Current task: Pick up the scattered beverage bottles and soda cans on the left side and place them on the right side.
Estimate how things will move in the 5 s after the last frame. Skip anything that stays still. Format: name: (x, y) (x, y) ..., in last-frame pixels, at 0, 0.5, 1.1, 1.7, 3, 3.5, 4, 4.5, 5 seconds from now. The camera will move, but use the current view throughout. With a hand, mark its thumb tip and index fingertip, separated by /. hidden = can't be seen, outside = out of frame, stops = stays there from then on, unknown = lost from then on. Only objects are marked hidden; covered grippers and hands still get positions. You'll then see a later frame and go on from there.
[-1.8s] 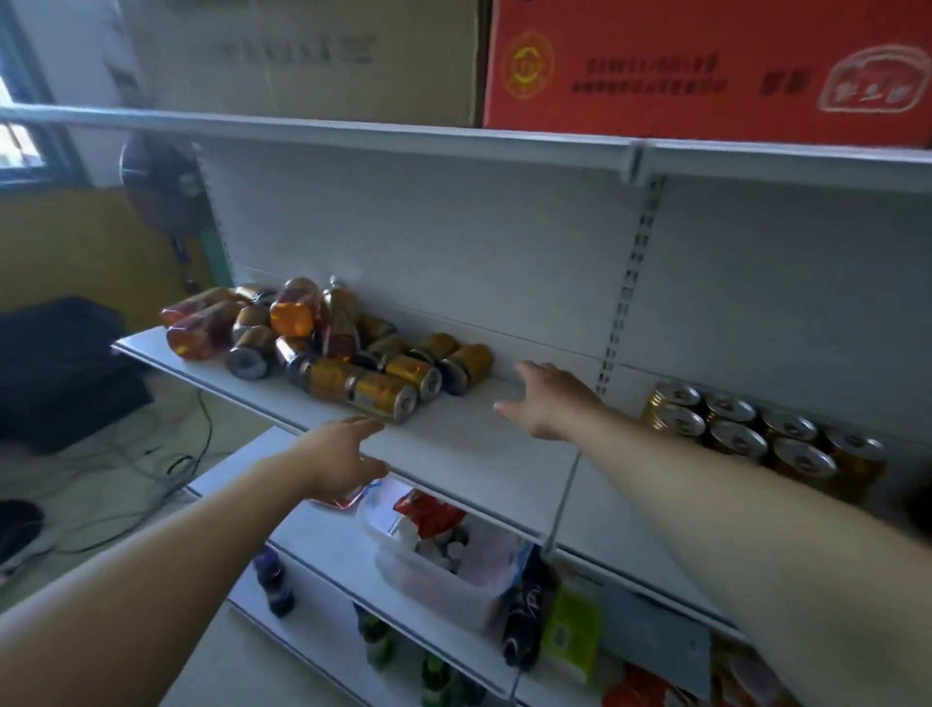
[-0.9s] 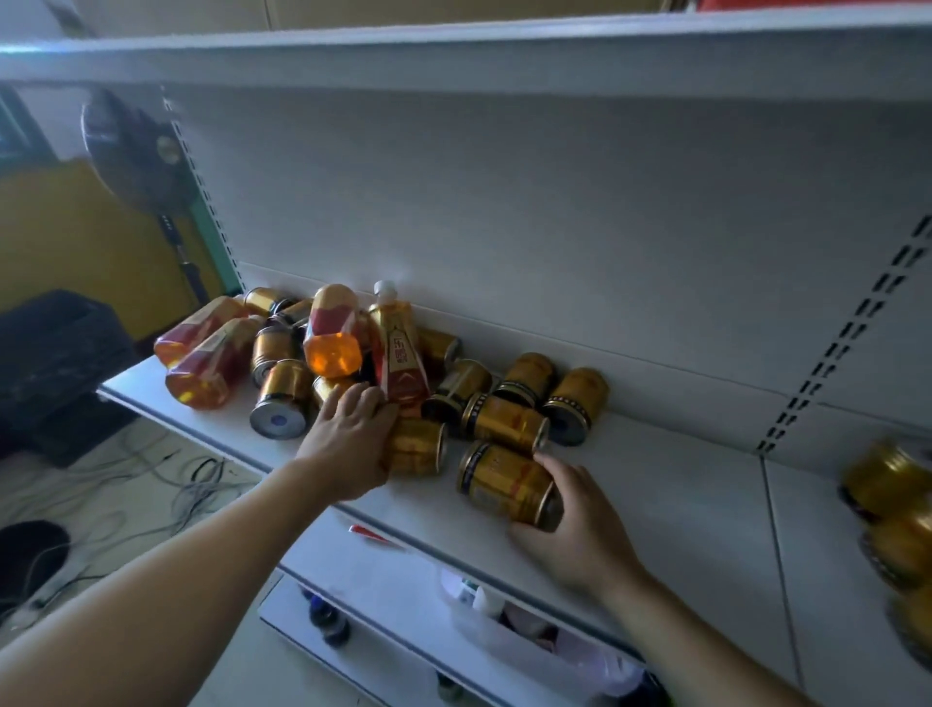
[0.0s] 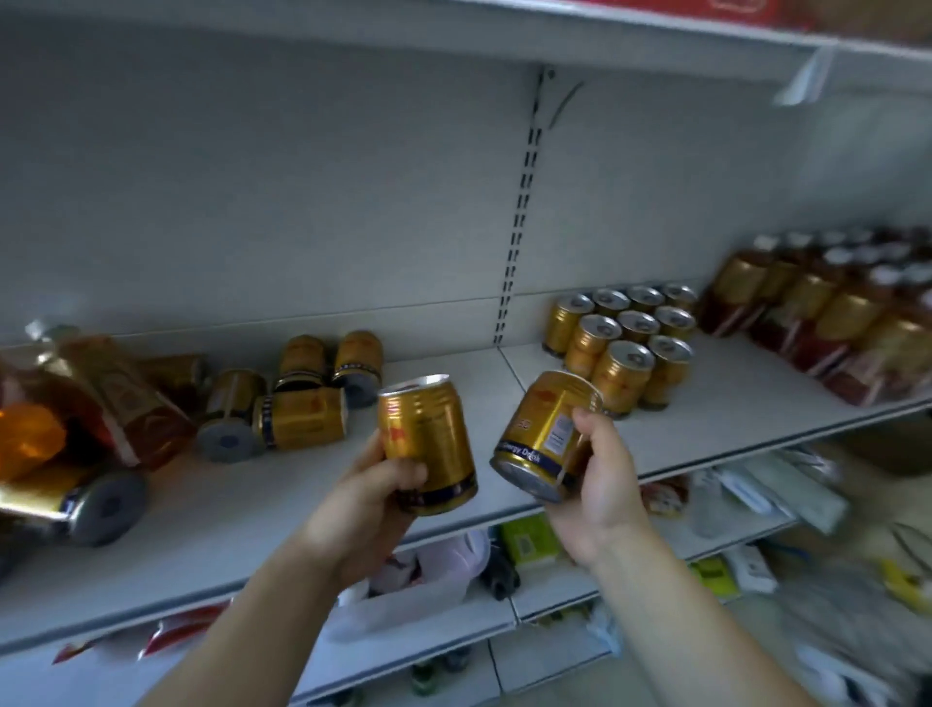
gold drink can: (548, 434) (864, 449) (804, 373) (715, 328) hidden hidden hidden hidden (676, 343)
gold drink can: (427, 445) (743, 435) (740, 403) (686, 370) hidden hidden hidden (662, 370) (662, 370)
amber drink bottle with red and gold label: (22, 426) hidden hidden hidden outside (6, 417) outside (220, 643) outside
left hand: (441, 500)/(442, 422) (812, 446)/(750, 392) (775, 412)/(748, 355) (723, 368)/(694, 314) outside outside outside outside outside
right hand: (565, 415)/(544, 413) (892, 414)/(833, 411) (777, 371)/(807, 346) (707, 332)/(700, 301) outside outside outside (151, 662)/(87, 642) unknown

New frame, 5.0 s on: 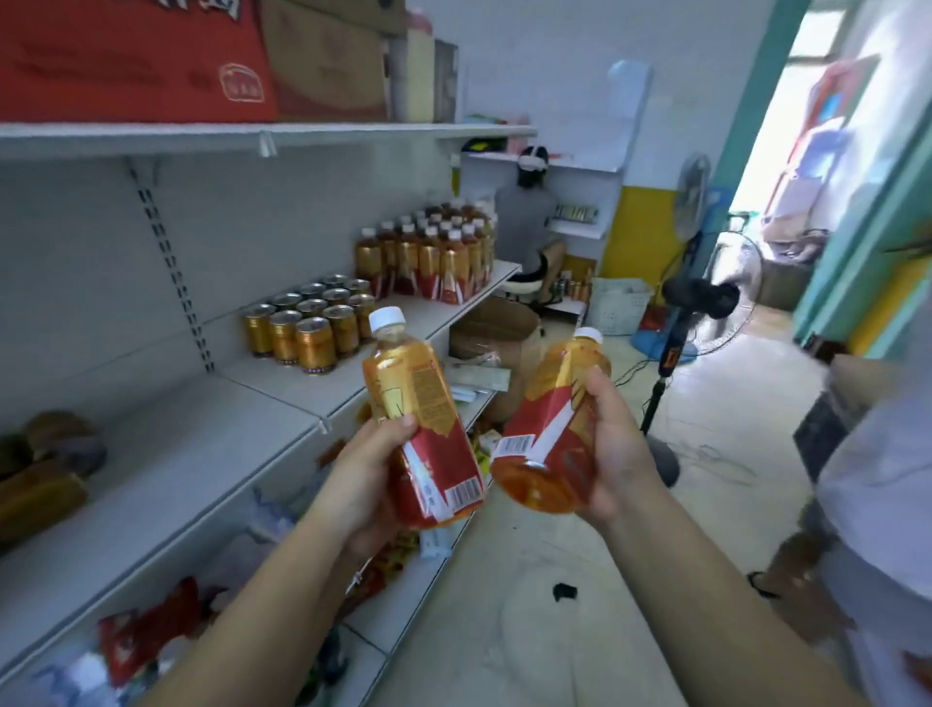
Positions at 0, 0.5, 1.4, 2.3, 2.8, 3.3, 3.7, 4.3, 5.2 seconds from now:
amber drink bottle with red and gold label: (421, 423) (473, 304) (419, 279) (400, 272) (394, 266) stops
amber drink bottle with red and gold label: (555, 423) (550, 298) (477, 249) (464, 265) (462, 262) (438, 274) (417, 267) (417, 265) hidden
left hand: (422, 424)/(437, 416) (467, 288)/(482, 302) (433, 277)/(406, 272) (415, 285)/(389, 267) (417, 285)/(377, 270) (444, 315)/(408, 321) (432, 329)/(407, 323) (425, 341)/(406, 325) (293, 394)/(233, 378)
right hand: (578, 364)/(539, 385) (564, 267)/(547, 280) (469, 241)/(472, 238) (457, 284)/(461, 255) (460, 282)/(461, 257) (433, 293)/(442, 263) (410, 285)/(426, 260) (411, 285)/(430, 259) (288, 317)/(263, 293)

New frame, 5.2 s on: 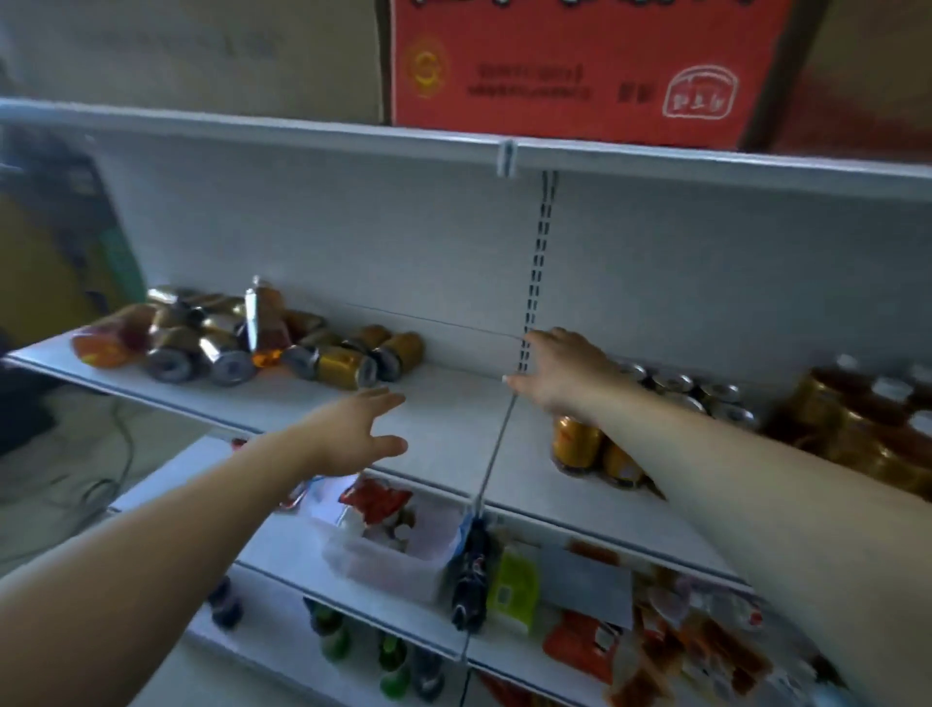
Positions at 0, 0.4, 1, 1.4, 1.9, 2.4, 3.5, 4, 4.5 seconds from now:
gold drink can: (173, 354) (173, 354) (173, 348) (183, 357) (158, 331) (287, 373) (738, 519) (765, 525) (754, 510)
amber drink bottle with red and gold label: (265, 322) (265, 322) (266, 320) (272, 319) (245, 294) (340, 368) (882, 566) outside outside
left hand: (408, 441)/(405, 387) (157, 395)/(158, 355) (169, 339)/(153, 336) (189, 337)/(175, 353) (156, 337)/(157, 309) (276, 383)/(290, 343) (739, 556)/(743, 492) (784, 562)/(777, 483) (763, 525)/(764, 451)
right hand: (502, 376)/(529, 341) (263, 336)/(299, 305) (235, 313)/(274, 292) (247, 312)/(282, 281) (229, 289)/(272, 253) (327, 359)/(384, 320) (850, 546)/outside (890, 546)/outside (895, 548)/outside

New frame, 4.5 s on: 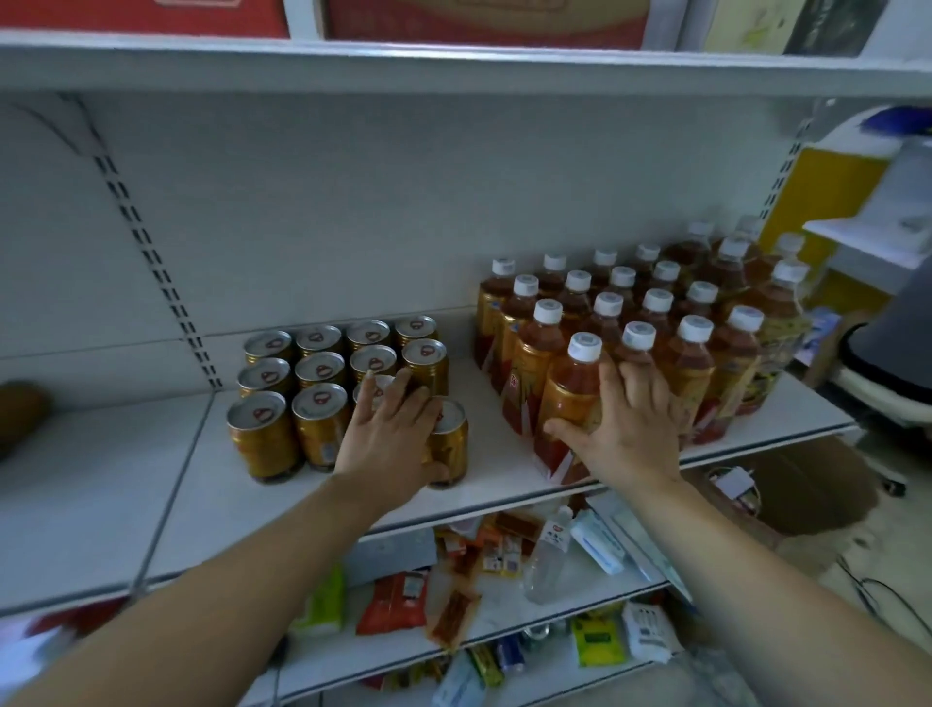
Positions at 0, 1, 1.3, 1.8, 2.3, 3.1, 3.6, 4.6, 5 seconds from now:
gold drink can: (444, 442) (433, 403) stops
amber drink bottle with red and gold label: (571, 408) (563, 405) (567, 388) stops
gold drink can: outside outside outside outside outside outside outside (130, 542) (274, 495)
gold drink can: hidden outside outside outside outside outside outside (291, 523) (395, 481)
left hand: (451, 454)/(440, 381) (407, 418)/(386, 352) (240, 436)/(219, 361) outside outside outside outside (168, 545)/(160, 460) (295, 526)/(283, 446)
right hand: (547, 426)/(607, 359) (523, 395)/(565, 326) (294, 355)/(327, 283) outside outside outside outside (207, 502)/(271, 459) (344, 467)/(377, 438)

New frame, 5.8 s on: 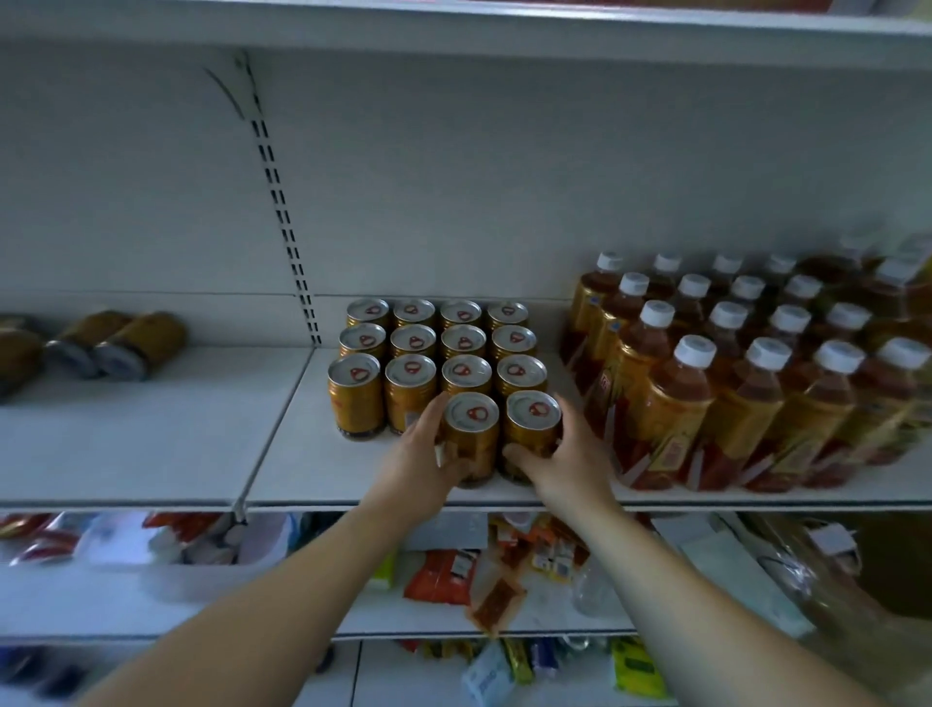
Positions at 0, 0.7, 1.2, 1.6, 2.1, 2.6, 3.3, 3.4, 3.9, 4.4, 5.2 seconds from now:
gold drink can: outside outside outside outside outside outside (217, 439) (266, 444) (336, 445) (354, 434) hidden
gold drink can: (87, 343) (87, 343) (87, 343) (85, 346) (37, 370) (27, 412) (280, 442) (343, 447) (401, 447) (410, 437) hidden
left hand: (472, 460)/(449, 388) (203, 403)/(188, 332) outside outside outside outside (201, 481)/(209, 423) (256, 491)/(257, 431) (335, 473)/(331, 391) (365, 458)/(341, 361) outside
right hand: (502, 446)/(537, 394) (260, 322)/(308, 267) outside/(5, 323) (36, 328)/(98, 312) outside/(26, 341) outside/(53, 387) (233, 461)/(300, 394) (298, 461)/(359, 396) (371, 465)/(427, 385) (381, 463)/(444, 373) outside/(48, 310)

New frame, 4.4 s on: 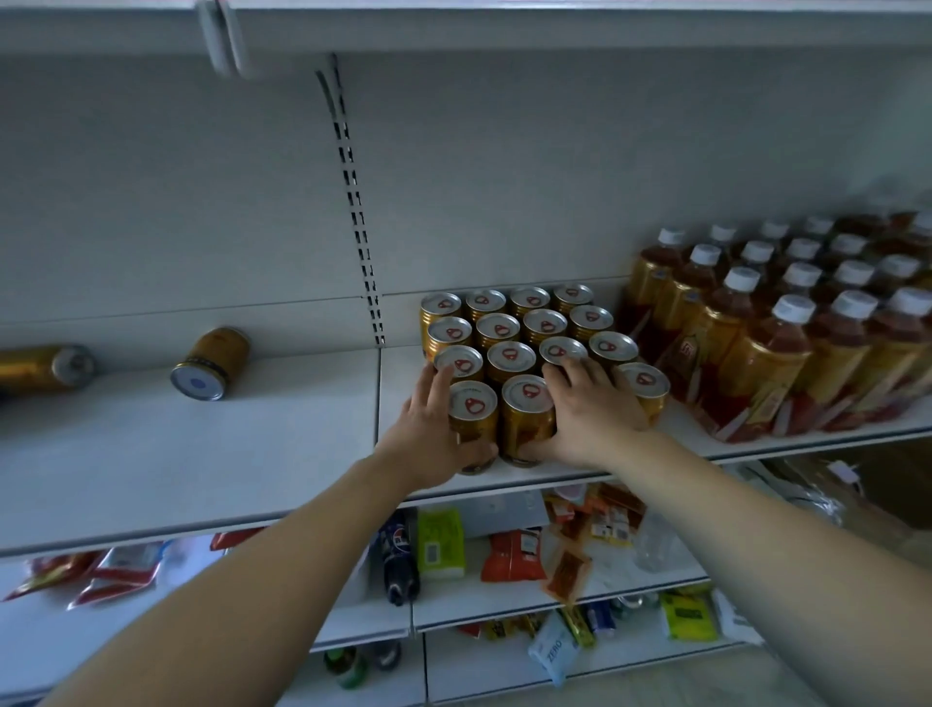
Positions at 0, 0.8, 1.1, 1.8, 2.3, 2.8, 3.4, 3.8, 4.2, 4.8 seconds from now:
amber drink bottle with red and gold label: outside outside outside outside outside outside (228, 433) (339, 363) (362, 351) (372, 350)
gold drink can: outside outside outside outside outside outside (331, 492) (424, 365) (445, 288) (440, 272)
left hand: (495, 444)/(448, 355) outside outside outside outside outside (229, 500)/(250, 435) (355, 415)/(348, 371) (381, 390)/(368, 356) (401, 395)/(369, 358)
right hand: (511, 447)/(546, 357) (68, 372)/(135, 335) outside outside outside outside (278, 484)/(345, 435) (378, 358)/(435, 319) (417, 285)/(452, 252) (419, 280)/(441, 245)

